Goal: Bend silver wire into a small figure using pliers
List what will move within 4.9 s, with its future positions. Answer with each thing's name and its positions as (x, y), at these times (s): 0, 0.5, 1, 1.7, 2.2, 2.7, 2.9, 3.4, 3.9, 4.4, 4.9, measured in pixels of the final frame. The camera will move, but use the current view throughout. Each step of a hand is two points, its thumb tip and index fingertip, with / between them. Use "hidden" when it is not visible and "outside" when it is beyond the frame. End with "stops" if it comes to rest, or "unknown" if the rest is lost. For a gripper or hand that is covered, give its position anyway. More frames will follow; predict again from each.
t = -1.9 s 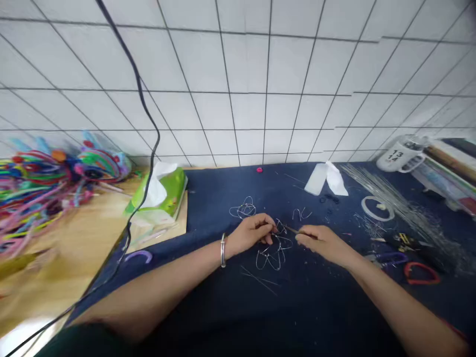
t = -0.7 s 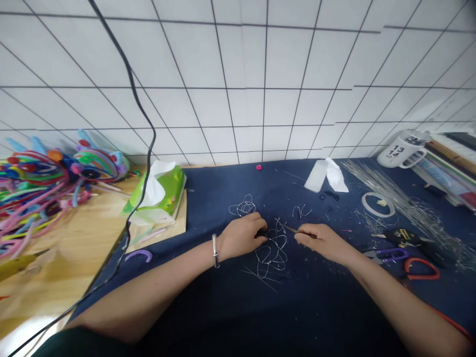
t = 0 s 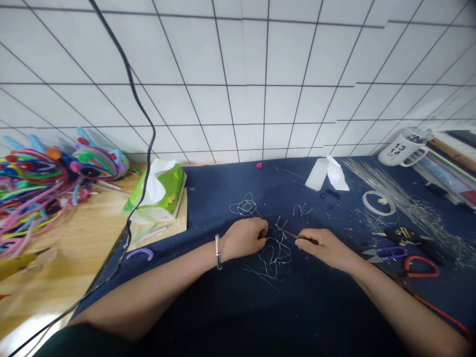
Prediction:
yellow-handled needle-nose pliers: (299, 237) (303, 242) (306, 233) (322, 239) stops
looped silver wire figure: (274, 254) (270, 252) (274, 256) (275, 258) (273, 262) (272, 261) (274, 260) (279, 264) (281, 273) stops
left hand: (264, 238)/(264, 238) (263, 237)/(270, 227) (269, 238)/(272, 233) (273, 240)/(274, 236) (271, 246)/(273, 240) (271, 245)/(273, 239) (270, 244)/(273, 239) (274, 249)/(277, 244) (276, 255)/(278, 250) stops
right hand: (299, 241)/(304, 250) (299, 247)/(305, 252) (305, 244)/(311, 233) (284, 247)/(287, 248) (289, 245)/(288, 246) (286, 249)/(285, 250) (300, 245)/(297, 246) (293, 243)/(284, 244) (288, 242)/(282, 244) (286, 248)/(279, 248) (288, 247)/(281, 246)

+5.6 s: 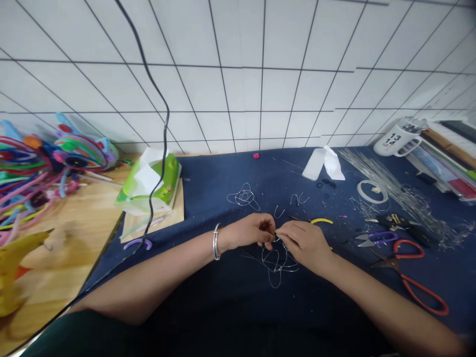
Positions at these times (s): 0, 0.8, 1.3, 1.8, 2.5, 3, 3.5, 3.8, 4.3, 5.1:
looped silver wire figure: (277, 258) (277, 258) (276, 260) (275, 256) (273, 239) (274, 250) (275, 253) stops
left hand: (275, 239)/(277, 235) (275, 240)/(276, 235) (274, 243)/(276, 238) (272, 239)/(275, 235) (271, 222)/(272, 219) (274, 233)/(275, 230) stops
right hand: (284, 235)/(277, 234) (285, 235)/(278, 234) (288, 238)/(279, 236) (289, 229)/(286, 230) (293, 231)/(290, 230) (291, 227)/(286, 228) (285, 231)/(280, 233) (285, 230)/(281, 232) (285, 233)/(280, 232) (286, 229)/(282, 231)

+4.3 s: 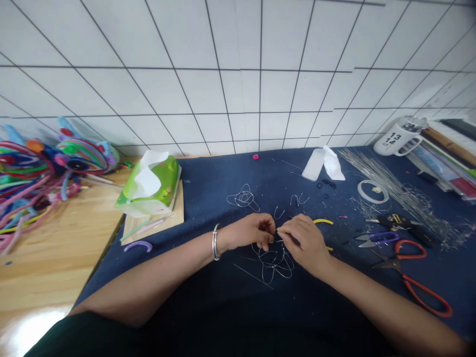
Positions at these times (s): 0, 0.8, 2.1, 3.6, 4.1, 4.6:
yellow-handled needle-nose pliers: (321, 222) (321, 222) (313, 224) (296, 227) (293, 226) (293, 224)
looped silver wire figure: (274, 258) (276, 257) (271, 244) stops
left hand: (275, 240)/(276, 235) (274, 238)/(275, 234) (270, 224)/(270, 222) (274, 231)/(275, 229) stops
right hand: (285, 234)/(280, 233) (286, 230)/(282, 232) (318, 234)/(316, 225) (290, 233)/(288, 228) (286, 229)/(285, 229) (286, 228)/(283, 225)

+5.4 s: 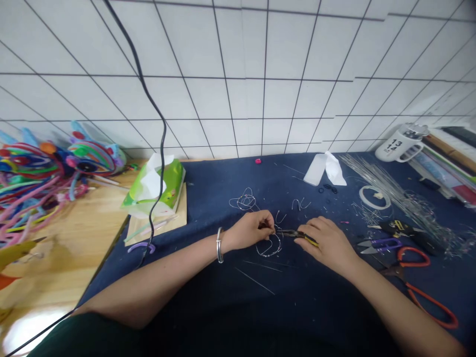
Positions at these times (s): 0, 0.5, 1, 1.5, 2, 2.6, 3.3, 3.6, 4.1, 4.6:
yellow-handled needle-nose pliers: (301, 236) (298, 237) (300, 234) (298, 237) (298, 236) (300, 238) (295, 241) (293, 241) (293, 241) (303, 231)
left hand: (273, 230)/(275, 229) (274, 230)/(274, 229) (275, 230)/(274, 229) (275, 232)/(274, 230) (273, 237)/(277, 230) (275, 238)/(278, 232) (273, 241)/(270, 230) (273, 240)/(269, 232) (272, 240)/(268, 233) (269, 235)/(265, 231)
right hand: (301, 241)/(299, 233) (297, 242)/(296, 234) (300, 240)/(298, 232) (297, 242)/(296, 234) (296, 242)/(296, 234) (298, 243)/(297, 235) (293, 246)/(293, 238) (292, 246)/(291, 239) (292, 247)/(291, 239) (301, 237)/(301, 228)

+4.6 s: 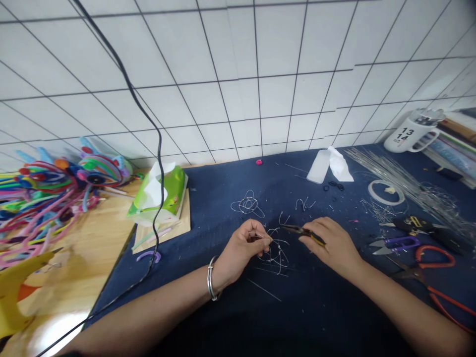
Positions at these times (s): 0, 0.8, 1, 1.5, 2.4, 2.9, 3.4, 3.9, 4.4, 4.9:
yellow-handled needle-nose pliers: (307, 233) (296, 243) (297, 243) (296, 244) (295, 249) (295, 247) (296, 247) (296, 247) (296, 248) (312, 237)
right hand: (305, 240)/(304, 230) (298, 251)/(300, 239) (298, 250)/(300, 237) (298, 252)/(299, 240) (296, 256)/(303, 249) (296, 254)/(304, 251) (296, 255)/(302, 248) (298, 252)/(303, 246) (298, 254)/(303, 250) (312, 242)/(315, 235)

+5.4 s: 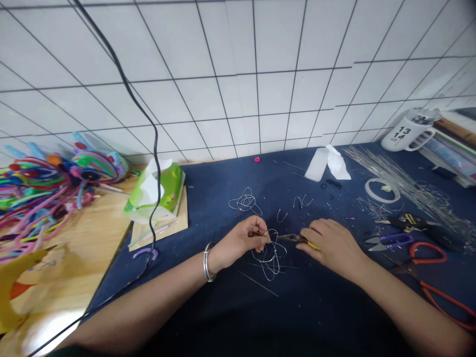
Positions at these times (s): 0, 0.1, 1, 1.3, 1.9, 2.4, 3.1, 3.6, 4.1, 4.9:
left hand: (269, 240)/(268, 232) (269, 238)/(270, 233) (274, 245)/(272, 245) (272, 238)/(271, 241) (273, 237)/(273, 241) (273, 236)/(271, 240) (268, 245)/(273, 239) (280, 246)/(284, 240) (275, 240)/(277, 241) (274, 242)/(275, 243)
right hand: (303, 244)/(305, 237) (305, 243)/(308, 236) (306, 249)/(308, 243) (303, 252)/(306, 246) (301, 247)/(306, 243) (300, 248)/(306, 245) (302, 248)/(306, 242) (304, 247)/(307, 241) (301, 245)/(304, 241) (295, 248)/(298, 246)

